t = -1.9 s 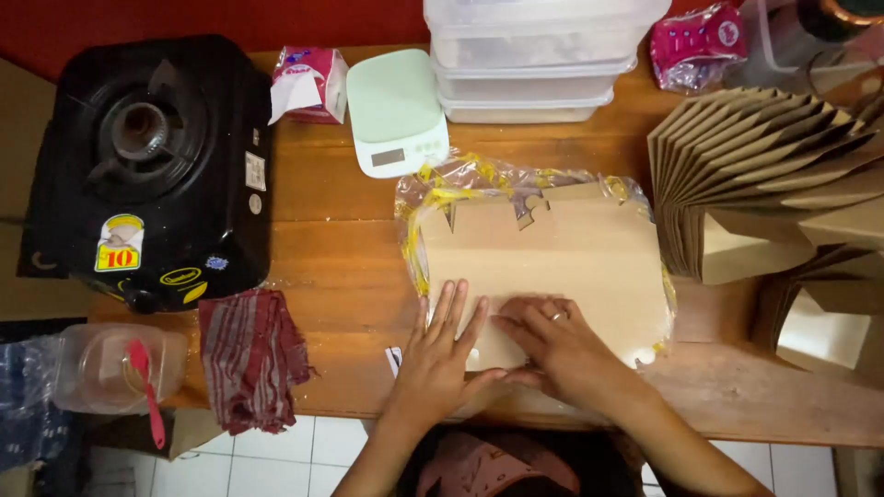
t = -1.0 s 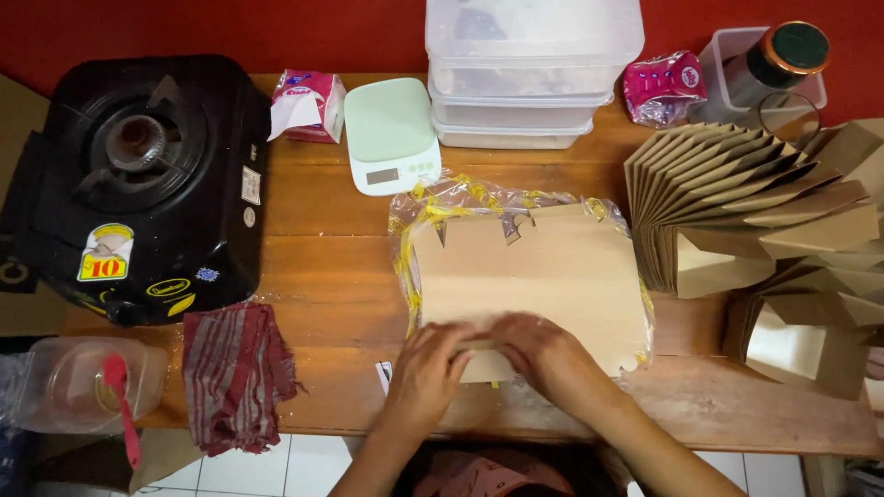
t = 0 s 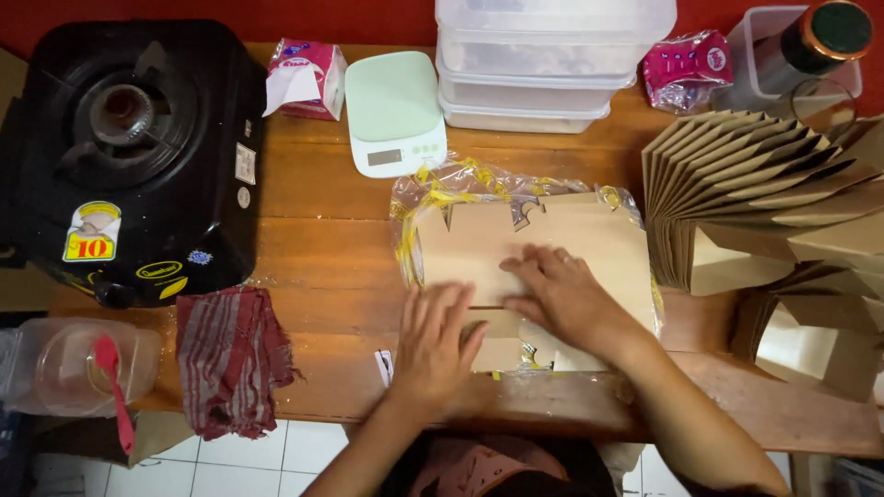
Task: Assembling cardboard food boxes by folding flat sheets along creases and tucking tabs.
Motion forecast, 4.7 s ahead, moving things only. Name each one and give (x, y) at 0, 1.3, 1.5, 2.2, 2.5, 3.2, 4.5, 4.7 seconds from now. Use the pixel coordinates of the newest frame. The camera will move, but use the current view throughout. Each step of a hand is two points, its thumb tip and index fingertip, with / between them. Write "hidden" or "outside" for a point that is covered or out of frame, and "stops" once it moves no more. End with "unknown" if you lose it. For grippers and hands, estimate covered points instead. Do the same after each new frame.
left hand: (487, 325)/(473, 287) (492, 297)/(475, 243) (488, 305)/(472, 248) (449, 253)/(435, 214) (447, 255)/(435, 221) (441, 250)/(443, 249) (436, 390)/(442, 323) (432, 385)/(441, 348)
right hand: (505, 306)/(503, 264) (491, 278)/(485, 257) (485, 300)/(470, 254) (454, 319)/(467, 253) (469, 348)/(473, 267) (485, 360)/(474, 272) (443, 336)/(437, 269) (443, 333)/(436, 265)

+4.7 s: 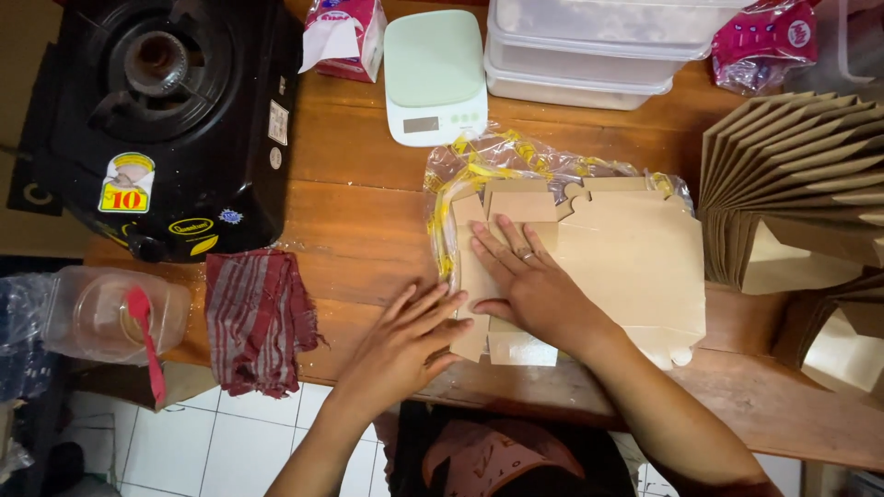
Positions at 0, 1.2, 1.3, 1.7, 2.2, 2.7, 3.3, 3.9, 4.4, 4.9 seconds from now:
left hand: (460, 362)/(472, 326) (472, 321)/(450, 297) (477, 317)/(449, 295) (460, 318)/(449, 291) (507, 303)/(531, 271) (558, 281)/(562, 236) (556, 282)/(559, 240) (557, 284)/(549, 233) (599, 360)/(598, 343) (594, 354)/(594, 328)
right hand: (474, 310)/(472, 240) (488, 291)/(471, 241) (475, 324)/(469, 242) (475, 334)/(470, 246) (522, 332)/(520, 245) (582, 229)/(586, 193) (578, 235)/(573, 229) (584, 266)/(588, 237) (578, 268)/(593, 218) (604, 311)/(605, 262)

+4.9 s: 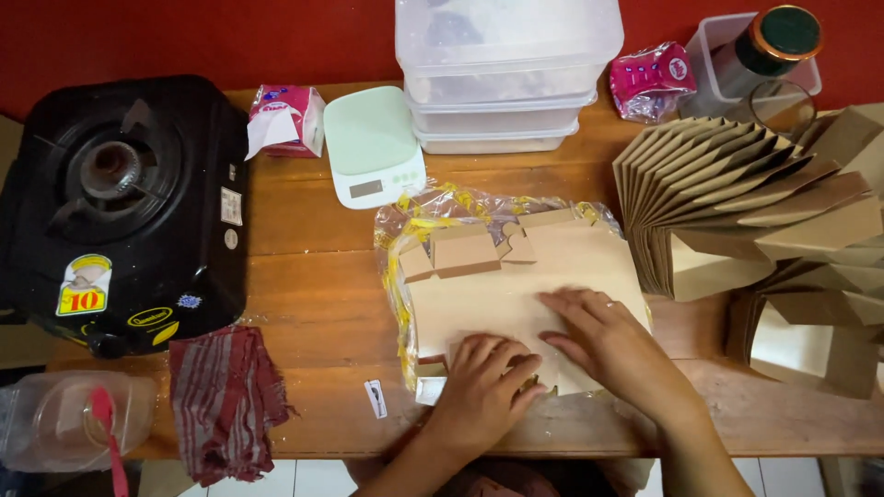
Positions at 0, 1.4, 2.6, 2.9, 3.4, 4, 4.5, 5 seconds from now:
brown die-cut cardboard box sheet: (525, 306) (515, 290) (513, 297) (516, 295) (516, 303) (517, 295) stops
left hand: (545, 386)/(539, 361) (525, 364)/(533, 367) (523, 371)/(502, 343) (532, 383)/(545, 352) (542, 384)/(542, 373) (546, 397)/(547, 357) (541, 368)/(552, 348) (569, 380)/(568, 349)
right hand: (548, 342)/(539, 297) (550, 391)/(526, 354) (523, 360)/(522, 303) (573, 398)/(555, 345) (580, 391)/(568, 371) (588, 386)/(576, 369) (575, 366)/(573, 353) (573, 344)/(587, 289)

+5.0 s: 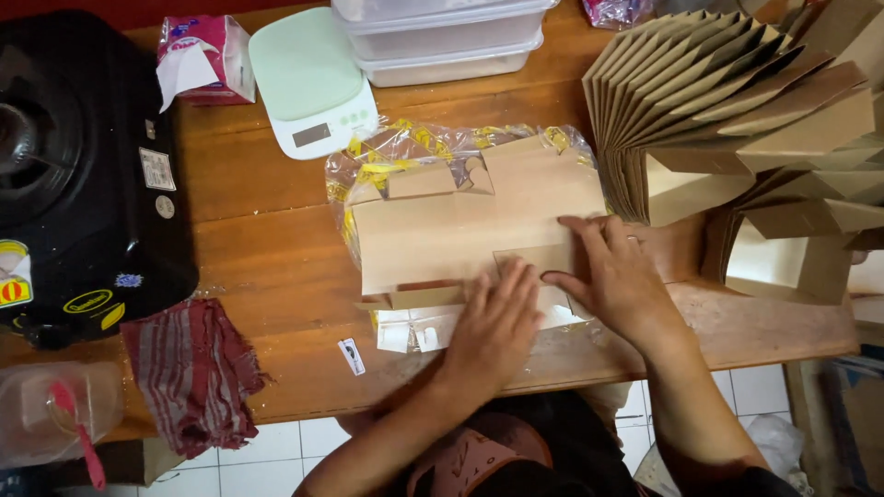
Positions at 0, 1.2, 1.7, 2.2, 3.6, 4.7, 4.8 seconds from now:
brown die-cut cardboard box sheet: (482, 235) (490, 246) (490, 245) (488, 245) (474, 264) (458, 224) (456, 223)
left hand: (545, 317)/(542, 285) (542, 321)/(541, 300) (543, 318)/(543, 298) (540, 284)/(527, 269) (500, 258)/(504, 250) (516, 297)/(515, 273) (516, 295)/(515, 270)
right hand: (549, 279)/(562, 220) (523, 208)/(537, 166) (534, 203)/(532, 188) (531, 243)/(520, 225) (563, 254)/(565, 236) (539, 236)/(532, 218) (554, 239)/(543, 208)

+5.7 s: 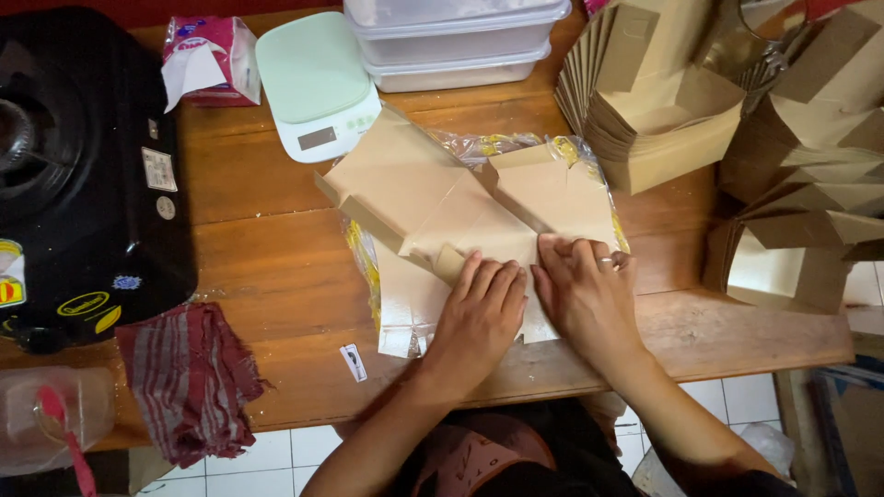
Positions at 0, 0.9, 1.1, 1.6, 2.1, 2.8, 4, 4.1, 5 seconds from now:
brown die-cut cardboard box sheet: (467, 224) (470, 237) (466, 231) (468, 242) (463, 248) (470, 253) (499, 245) (498, 246) (497, 233)
left hand: (528, 299)/(526, 272) (480, 347)/(498, 307) (498, 333)/(504, 303) (529, 338)/(519, 300) (534, 331)/(508, 295) (530, 334)/(519, 309) (472, 355)/(465, 341) (435, 358)/(465, 333) (477, 301)/(448, 279)
right hand: (533, 270)/(541, 250) (584, 266)/(596, 240) (567, 247)/(572, 241) (529, 337)/(529, 302) (514, 314)/(518, 310) (540, 319)/(573, 281) (585, 277)/(573, 254) (596, 287)/(568, 266) (547, 284)/(569, 290)

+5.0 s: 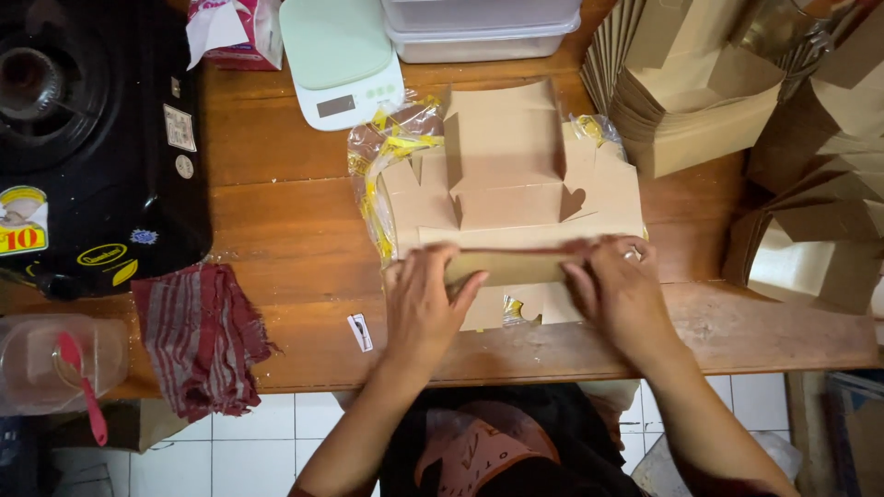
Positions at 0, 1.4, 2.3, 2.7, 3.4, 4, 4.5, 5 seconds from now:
brown die-cut cardboard box sheet: (511, 210) (513, 232) (510, 210) (512, 206) (504, 205) (508, 199) (508, 232) (524, 271)
left hand: (486, 278)/(459, 254) (405, 296)/(446, 257) (465, 269)/(457, 268) (471, 243)/(423, 246) (524, 276)/(514, 234) (462, 280)/(430, 225) (431, 224)/(392, 186) (429, 253)/(449, 265)
right hand: (559, 265)/(580, 273) (607, 306)/(596, 312) (573, 270)/(581, 266) (565, 241)/(602, 241) (515, 236)/(567, 180) (575, 251)/(607, 222) (596, 216)/(603, 191) (577, 264)/(587, 232)

